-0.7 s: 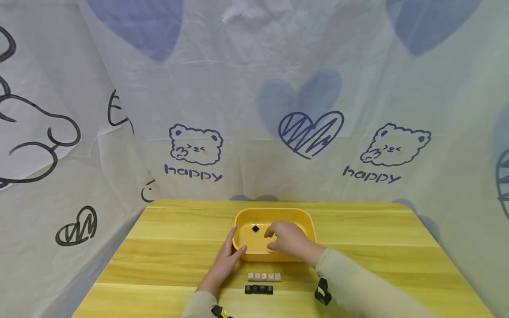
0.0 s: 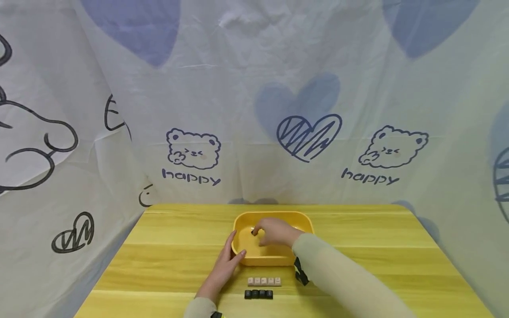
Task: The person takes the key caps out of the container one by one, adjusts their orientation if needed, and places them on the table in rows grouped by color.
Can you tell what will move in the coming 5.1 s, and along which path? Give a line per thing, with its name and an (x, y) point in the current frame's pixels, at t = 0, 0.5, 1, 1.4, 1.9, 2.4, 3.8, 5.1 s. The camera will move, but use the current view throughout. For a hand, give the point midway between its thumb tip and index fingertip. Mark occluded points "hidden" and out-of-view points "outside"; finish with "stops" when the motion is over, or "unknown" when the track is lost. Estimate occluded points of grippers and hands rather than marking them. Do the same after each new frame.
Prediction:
black key cap: (254, 232) (254, 234) (262, 238) (271, 245) (286, 244) (297, 241) (278, 286) (276, 293)
right hand: (255, 236) (253, 238) (261, 240) (269, 246) (283, 243) (290, 238) (275, 282) (271, 289)

